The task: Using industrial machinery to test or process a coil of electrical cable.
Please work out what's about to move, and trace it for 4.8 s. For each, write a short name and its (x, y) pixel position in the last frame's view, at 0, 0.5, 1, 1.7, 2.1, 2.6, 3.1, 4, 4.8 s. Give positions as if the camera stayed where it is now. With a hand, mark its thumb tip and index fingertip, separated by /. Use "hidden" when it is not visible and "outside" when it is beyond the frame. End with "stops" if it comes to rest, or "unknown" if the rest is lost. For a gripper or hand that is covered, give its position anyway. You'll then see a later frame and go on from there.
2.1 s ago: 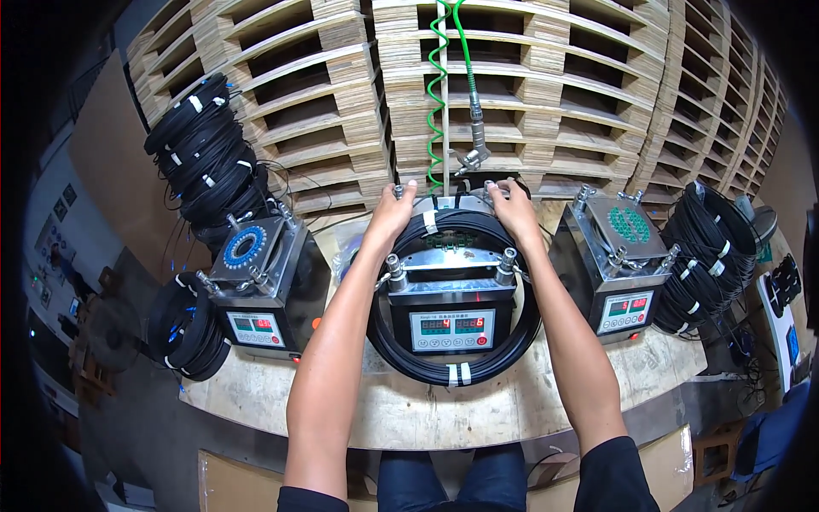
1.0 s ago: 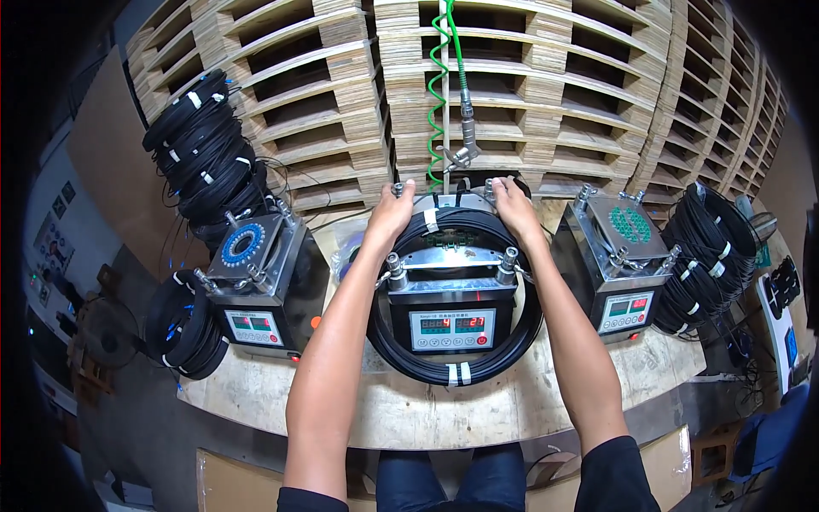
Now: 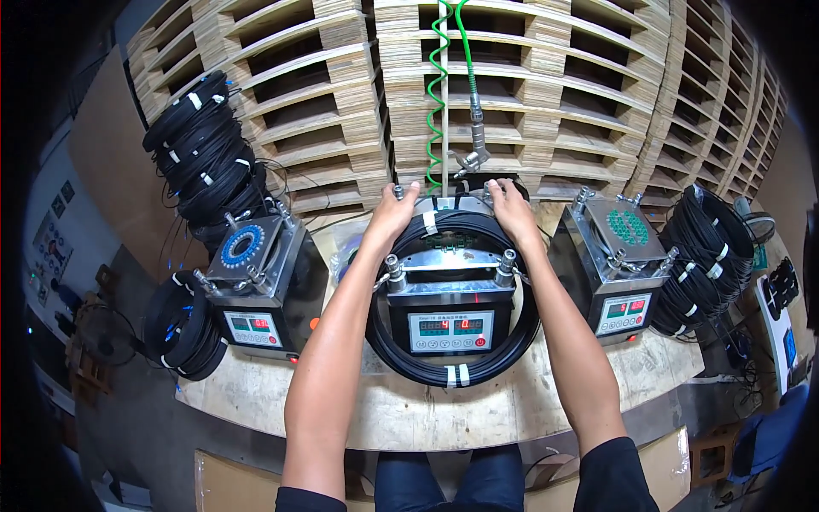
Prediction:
right hand: (490, 180)/(498, 179) (489, 182)/(496, 175) (493, 185)/(498, 181) (490, 186)/(497, 185) (494, 183)/(502, 175) (493, 183)/(495, 186) (492, 186)/(492, 191) (489, 182)/(488, 192) (471, 188)/(464, 185)

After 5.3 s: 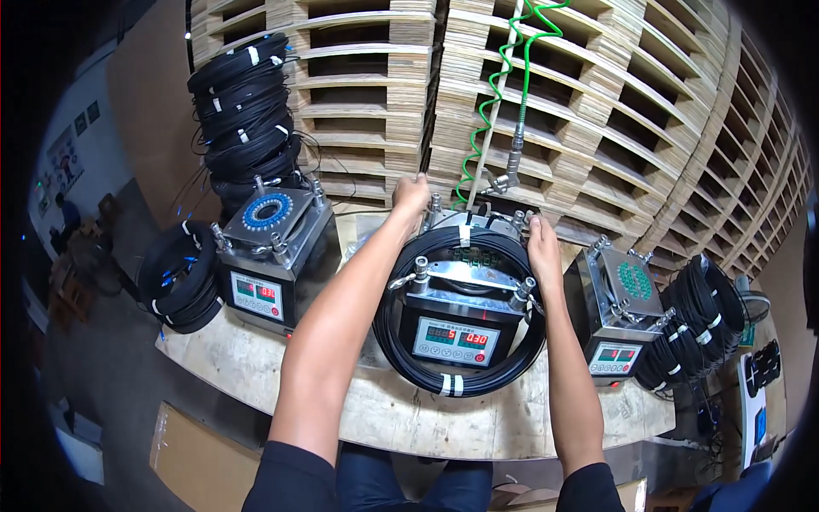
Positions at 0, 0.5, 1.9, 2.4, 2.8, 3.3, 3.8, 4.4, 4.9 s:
left hand: (433, 177)/(424, 181) (430, 191)/(438, 198) (445, 188)/(445, 191) (425, 278)/(430, 255) (441, 288)/(431, 268) (471, 280)/(450, 273) (457, 275)/(431, 230) (464, 286)/(434, 232) (464, 286)/(434, 232)
right hand: (541, 221)/(536, 220) (541, 225)/(540, 222) (540, 229)/(544, 222) (540, 225)/(544, 217) (541, 225)/(543, 219) (534, 226)/(537, 219) (553, 291)/(552, 302) (536, 309)/(549, 302) (507, 314)/(513, 312)

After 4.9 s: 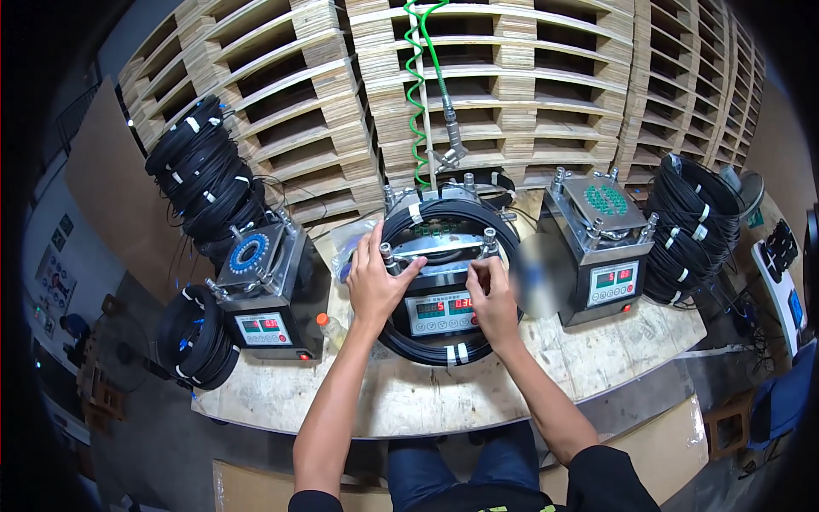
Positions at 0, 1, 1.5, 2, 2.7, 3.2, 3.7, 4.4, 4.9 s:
left hand: (424, 259)/(380, 221) (423, 263)/(379, 227) (422, 262)/(378, 226) (412, 197)/(398, 183) (417, 205)/(414, 199) (394, 179)/(403, 189) unknown
right hand: (475, 271)/(480, 267) (447, 203)/(443, 194) (447, 200)/(441, 197) (453, 202)/(455, 190) (455, 200)/(466, 193) (458, 190)/(462, 187) (471, 182)/(470, 181) (481, 173)/(475, 166) (477, 203)/(474, 174)

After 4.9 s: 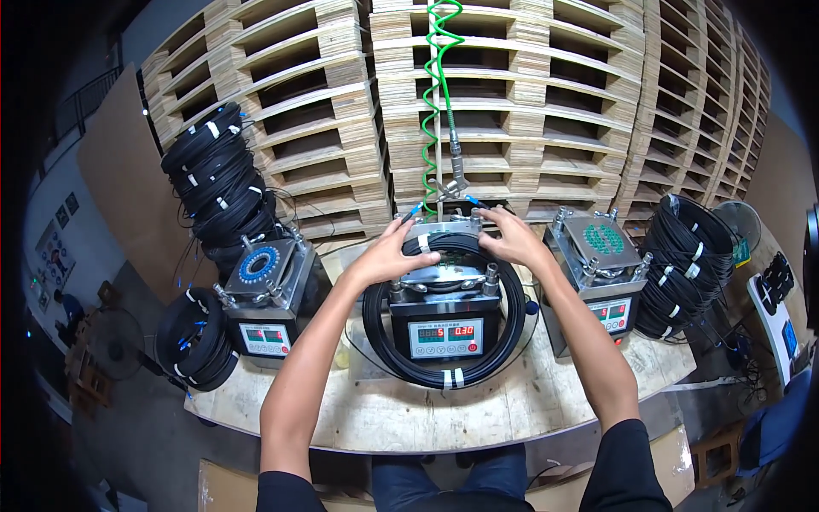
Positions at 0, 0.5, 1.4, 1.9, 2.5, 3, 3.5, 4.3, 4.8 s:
coiled black cable with white tape and blue connectors: (444, 310) (443, 305) (446, 308) (448, 440) (444, 442) (444, 443) (443, 436) stops
metal fixture plate with green sockets: (443, 256) (443, 256) (443, 256) (443, 256) (443, 256) (443, 256) (443, 256) (439, 246) (429, 210)
left hand: (432, 258)/(407, 221) (420, 258)/(402, 217) (406, 259)/(408, 234) (417, 399)/(413, 389) (413, 403)/(412, 380) (411, 402)/(399, 384) (413, 397)/(408, 386) (410, 258)/(405, 241) (396, 252)/(398, 230)
right hand: (481, 237)/(480, 209) (472, 261)/(471, 219) (492, 246)/(474, 213) (480, 395)/(475, 377) (473, 403)/(470, 380) (478, 399)/(498, 393) (475, 395)/(491, 380) (467, 232)/(476, 249) (465, 190)/(464, 202)

